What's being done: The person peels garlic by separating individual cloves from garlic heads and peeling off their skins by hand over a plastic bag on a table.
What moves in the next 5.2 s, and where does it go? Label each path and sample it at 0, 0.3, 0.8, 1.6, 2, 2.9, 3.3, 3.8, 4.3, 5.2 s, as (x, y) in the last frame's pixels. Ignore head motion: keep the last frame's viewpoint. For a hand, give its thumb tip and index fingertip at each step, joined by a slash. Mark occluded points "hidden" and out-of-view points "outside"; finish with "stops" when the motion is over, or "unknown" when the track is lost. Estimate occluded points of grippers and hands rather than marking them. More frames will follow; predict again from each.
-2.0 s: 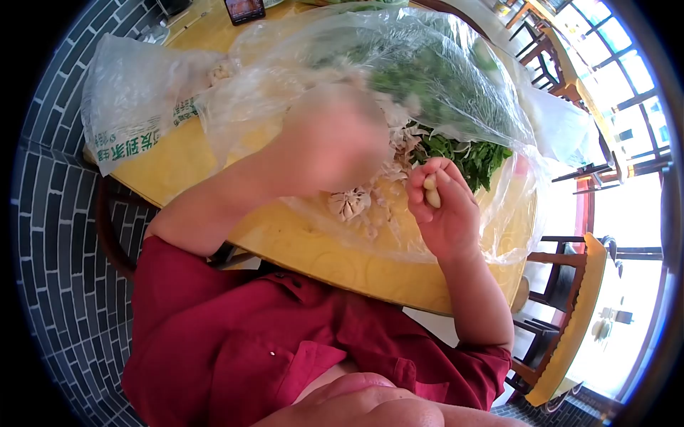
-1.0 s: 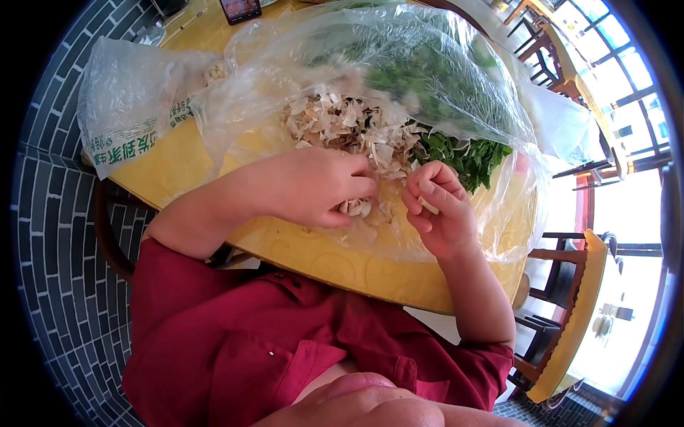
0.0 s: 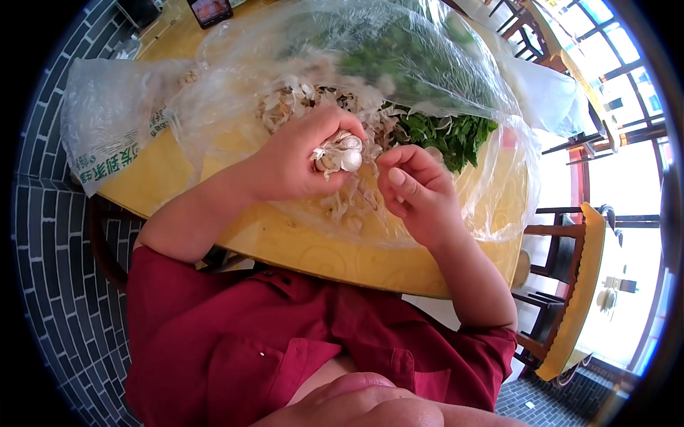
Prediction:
garlic head: (338, 154) (340, 157) (348, 180) (343, 189) (335, 179) (328, 177) (313, 171) (316, 163) (316, 160) (313, 157)
single garlic clove: hidden hidden hidden (366, 193) (393, 163) (367, 178) (366, 187) (379, 281) (370, 288) (369, 286)
handful of peeled garlic cloves: hidden hidden hidden (373, 217) (400, 194) (383, 199) hidden hidden hidden hidden
left hand: (341, 175)/(357, 137) (341, 174)/(360, 138) (362, 200)/(365, 165) (352, 210)/(365, 173) (345, 194)/(357, 164) (355, 180)/(363, 163) (351, 186)/(367, 157) (347, 161)/(354, 154) (343, 157)/(353, 153) (343, 158)/(349, 150)
right hand: (397, 173)/(386, 162) (395, 178)/(389, 156) (356, 193)/(368, 182) (366, 191)/(363, 208) (410, 153)/(373, 164) (377, 174)/(366, 167) (371, 202)/(362, 176) (387, 283)/(372, 267) (392, 292)/(370, 270) (366, 281)/(361, 258)

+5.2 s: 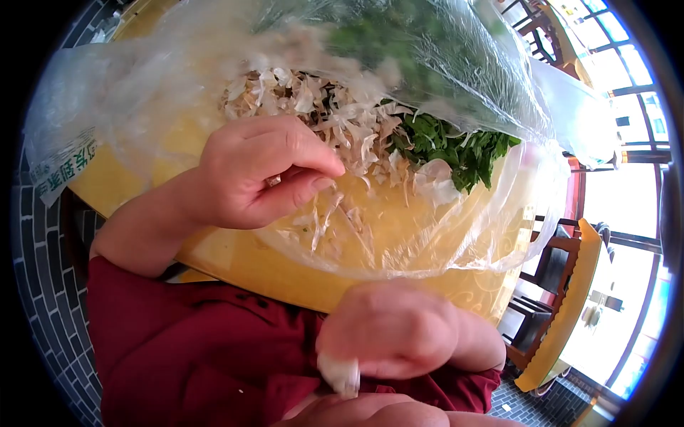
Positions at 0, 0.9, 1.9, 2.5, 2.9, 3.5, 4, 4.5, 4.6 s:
garlic head: (274, 180) (284, 203) (302, 202) (304, 212) hidden hidden hidden hidden hidden
single garlic clove: (341, 375) (350, 223) (354, 198) (351, 221) (354, 214) (341, 232) (330, 247) (346, 232) (349, 228)
handful of peeled garlic cloves: hidden (385, 237) (385, 212) hidden hidden hidden hidden hidden hidden
left hand: (320, 177)/(329, 168) (319, 195)/(324, 190) (347, 211)/(346, 188) (344, 226)/(348, 209) (338, 215)/(326, 200) (332, 255)/(341, 249) (303, 262)/(305, 256) (325, 217)/(331, 208) (325, 216)/(330, 209)
right hand: (339, 360)/(332, 344) (344, 235)/(353, 204) (352, 206)/(369, 184) (347, 246)/(341, 211) (359, 233)/(368, 210) (364, 262)/(361, 251) (346, 277)/(332, 262) (371, 241)/(358, 212) (371, 238)/(357, 211)

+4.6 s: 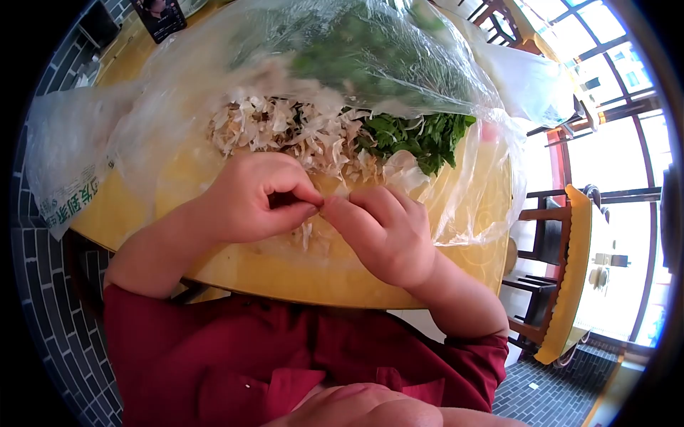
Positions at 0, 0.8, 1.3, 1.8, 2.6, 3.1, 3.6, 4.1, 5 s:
single garlic clove: (329, 217) (347, 191) (336, 182) (329, 189) (323, 199) (324, 196) (323, 199) (322, 199) (336, 185)
handful of peeled garlic cloves: hidden (379, 205) (368, 203) (359, 201) (351, 208) (346, 207) (345, 209) (343, 210) hidden
left hand: (307, 210)/(311, 203) (292, 190)/(294, 185) (290, 152)/(290, 144) (314, 193)/(324, 173) (301, 197)/(313, 188) (305, 188)/(310, 185) (304, 193)/(307, 187) (307, 195)/(303, 189) (275, 139)/(278, 137)
right hand: (350, 224)/(332, 201) (338, 202)/(346, 179) (343, 194)/(332, 167) (326, 205)/(326, 180) (319, 210)/(329, 186) (322, 210)/(329, 187) (323, 212)/(327, 189) (323, 214)/(323, 189) (344, 192)/(331, 171)

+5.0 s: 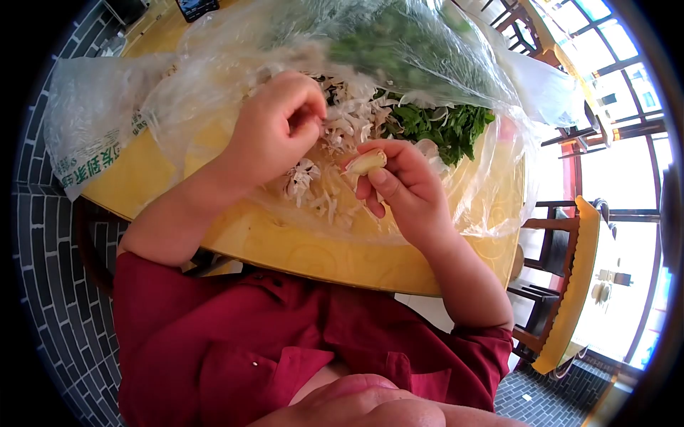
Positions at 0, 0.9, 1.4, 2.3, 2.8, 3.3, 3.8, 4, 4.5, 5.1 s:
single garlic clove: (367, 162) (355, 175) (354, 177) (359, 171) (371, 164) (364, 167) (354, 170) (352, 171) (352, 176) (351, 179)
handful of peeled garlic cloves: hidden (380, 185) (378, 188) (381, 182) (399, 179) (394, 180) (390, 181) stops
left hand: (312, 115)/(316, 113) (340, 167)/(352, 158) (338, 167)/(346, 165) (337, 164)/(347, 158) (326, 149)/(327, 141) (336, 148)/(347, 133) (332, 164)/(343, 155) (330, 168)/(341, 159) (328, 172)/(339, 164) (327, 176)/(338, 167)
right hand: (374, 169)/(362, 149) (349, 188)/(358, 165) (345, 191)/(359, 171) (351, 183)/(361, 162) (366, 178)/(377, 155) (364, 178)/(361, 151) (358, 177)/(363, 163) (361, 179)/(365, 163) (359, 184)/(363, 167) (355, 189)/(361, 171)

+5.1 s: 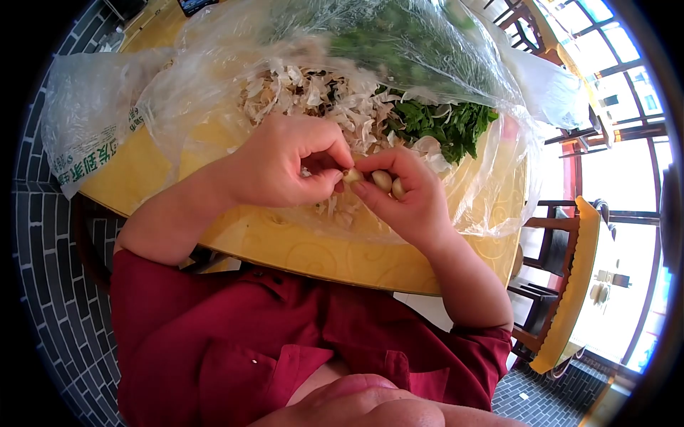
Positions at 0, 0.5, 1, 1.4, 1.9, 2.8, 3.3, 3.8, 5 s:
single garlic clove: (352, 176) (352, 179) (356, 175) (357, 169) (354, 171) (360, 160) (357, 166) (349, 172) (358, 174)
left hand: (328, 173)/(339, 164) (323, 168)/(338, 165) (330, 170)/(344, 161) (331, 162)/(339, 158) (333, 161)/(337, 153) (335, 155)/(344, 147) (334, 166)/(344, 151) (324, 159)/(338, 157) (326, 135)/(324, 131)
right hand: (356, 186)/(363, 169) (357, 188)/(362, 170) (359, 185)/(365, 167) (360, 181)/(368, 163) (360, 184)/(364, 162) (365, 176)/(363, 153) (366, 173)/(365, 154) (360, 179)/(360, 160) (361, 184)/(364, 163)

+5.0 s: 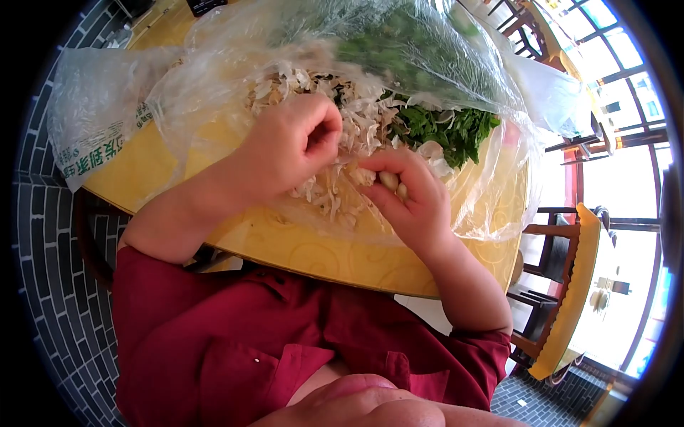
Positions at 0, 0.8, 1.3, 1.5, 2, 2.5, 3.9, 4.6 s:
handful of peeled garlic cloves: (393, 184) (396, 175) (391, 186) (387, 191) (388, 197) (393, 186) (395, 182) (396, 188)
left hand: (332, 138)/(330, 133) (344, 163)/(352, 151) (337, 169)/(348, 161) (329, 167)/(344, 164) (348, 182)/(339, 167) (336, 168)/(341, 166) (339, 165)/(348, 158) (332, 149)/(334, 144)
right hand: (365, 185)/(368, 165) (367, 175)/(372, 158) (365, 185)/(366, 165) (358, 191)/(363, 172) (356, 198)/(365, 176) (361, 185)/(370, 168) (362, 180)/(375, 165) (364, 194)/(372, 171)

